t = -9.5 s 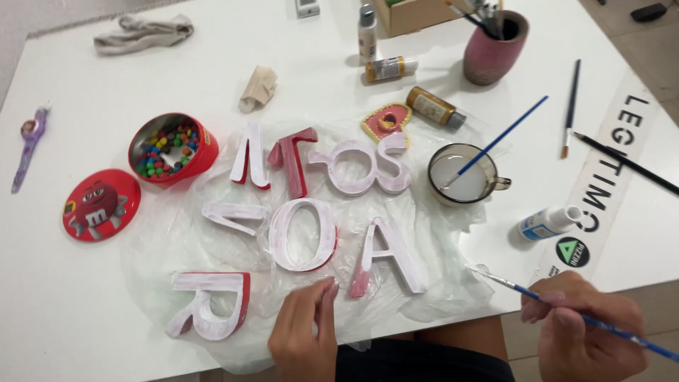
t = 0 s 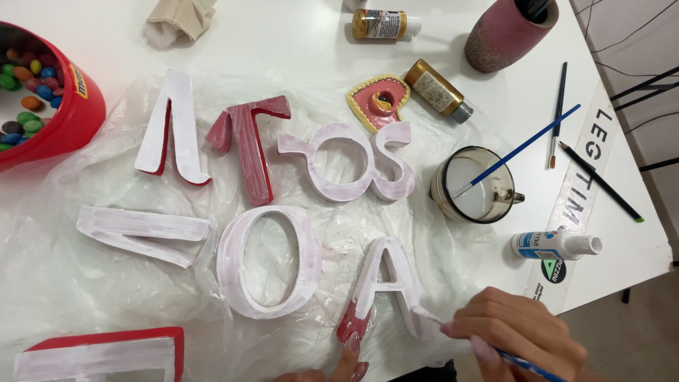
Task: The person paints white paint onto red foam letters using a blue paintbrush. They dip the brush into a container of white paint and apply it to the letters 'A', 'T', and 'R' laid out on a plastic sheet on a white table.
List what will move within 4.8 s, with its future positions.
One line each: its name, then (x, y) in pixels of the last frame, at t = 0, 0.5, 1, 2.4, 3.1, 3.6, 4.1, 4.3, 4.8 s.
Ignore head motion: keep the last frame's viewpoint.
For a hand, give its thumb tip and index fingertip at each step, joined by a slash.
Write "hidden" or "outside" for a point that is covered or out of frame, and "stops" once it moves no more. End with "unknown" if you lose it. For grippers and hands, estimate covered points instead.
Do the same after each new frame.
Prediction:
blue paintbrush with white paint smears: (499, 353) (491, 367) (438, 261) (458, 260) (474, 249) (583, 329) outside outside outside
right hand: (471, 328)/(447, 334) (457, 332)/(432, 325) (406, 280)/(392, 302) (391, 284)/(387, 289) (406, 272)/(402, 279) (539, 316)/(532, 301) outside outside outside/(500, 379)

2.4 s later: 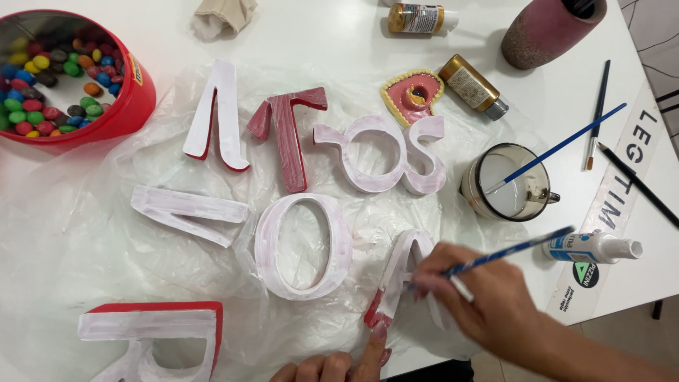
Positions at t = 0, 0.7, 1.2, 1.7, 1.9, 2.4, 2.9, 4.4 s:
blue paintbrush with white paint smears: (488, 258) (505, 248) (619, 335) outside outside outside outside (656, 355)
red foam letter A painted white: (408, 278) (408, 278) (408, 278) (408, 278) (408, 278) (409, 285) (355, 295) (424, 275)
left hand: (387, 350)/(382, 326) (386, 349)/(382, 327) (379, 348)/(376, 328) (390, 351)/(392, 338) (397, 344)/(404, 351) (399, 338)/(389, 340) (356, 348)/(319, 325) outside
right hand: (419, 279)/(413, 283) (434, 268)/(429, 275) (572, 318)/(564, 303) outside outside outside/(525, 380) outside (606, 340)/(590, 330)

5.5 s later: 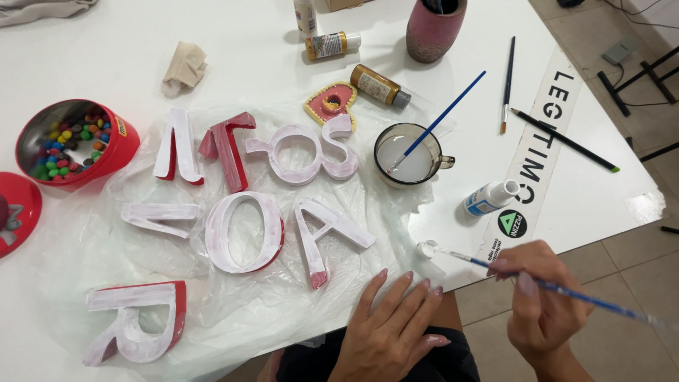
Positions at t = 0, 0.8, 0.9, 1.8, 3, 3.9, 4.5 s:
blue paintbrush with white paint smears: (546, 284) (443, 330) (405, 335) (363, 330) (396, 338) (405, 278) (406, 274)
left hand: (451, 337)/(439, 291) (322, 302)/(323, 304) (326, 292)/(325, 294) (317, 279)/(318, 281) (308, 283)/(312, 284) stops
right hand: (521, 272)/(501, 269) (459, 363)/(435, 324) (410, 344)/(396, 320) (360, 339)/(360, 326) (385, 350)/(389, 331) (395, 271)/(379, 266) (393, 264)/(377, 266)

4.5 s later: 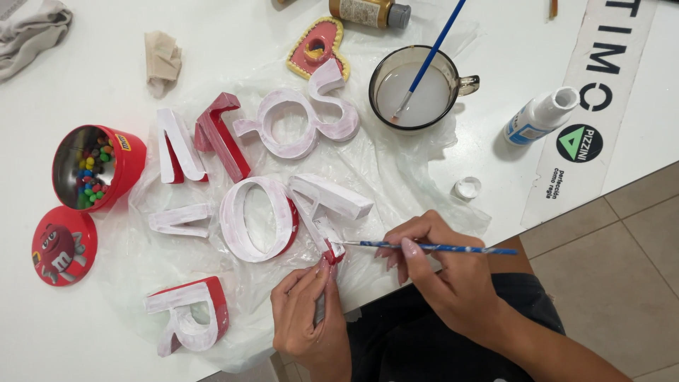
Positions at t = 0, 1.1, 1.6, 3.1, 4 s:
blue paintbrush with white paint smears: (424, 247) (430, 286) (435, 277) (405, 256) (405, 257)
right hand: (407, 239)/(390, 243) (402, 278)/(388, 268) (410, 267)/(393, 260) (383, 251)/(370, 243) (383, 250)/(371, 240)

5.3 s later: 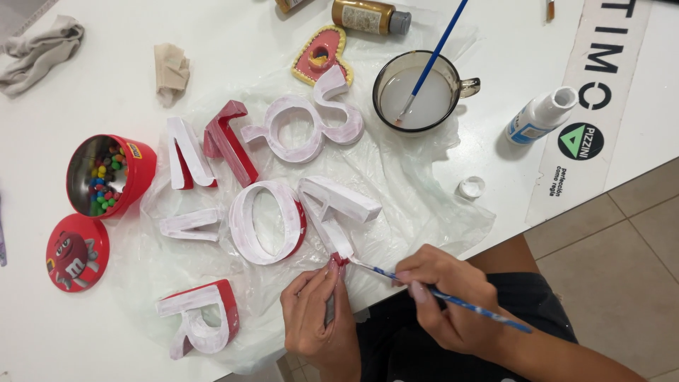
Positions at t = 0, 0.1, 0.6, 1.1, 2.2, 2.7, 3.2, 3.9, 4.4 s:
blue paintbrush with white paint smears: (437, 294) (438, 281) (444, 301) (461, 314) (368, 245) (355, 226) (380, 214) (201, 237) (137, 220)
red foam letter A painted white: (333, 212) (333, 212) (333, 212) (333, 212) (333, 212) (323, 208) (317, 207) (168, 260) (127, 256)
left hand: (339, 266)/(336, 269) (338, 266)/(337, 269) (336, 265)/(337, 271) (338, 277)/(331, 282) (305, 296)/(298, 291) (291, 333)/(294, 311) (294, 357)/(309, 329) outside/(296, 370) (281, 380)/(294, 373)
right hand: (412, 282)/(399, 279) (412, 269)/(399, 263) (406, 281)/(391, 277) (432, 297)/(414, 289) (341, 241)/(338, 235) (346, 228)/(342, 221) (390, 213)/(375, 219) (212, 230)/(200, 243) (135, 203)/(127, 224)

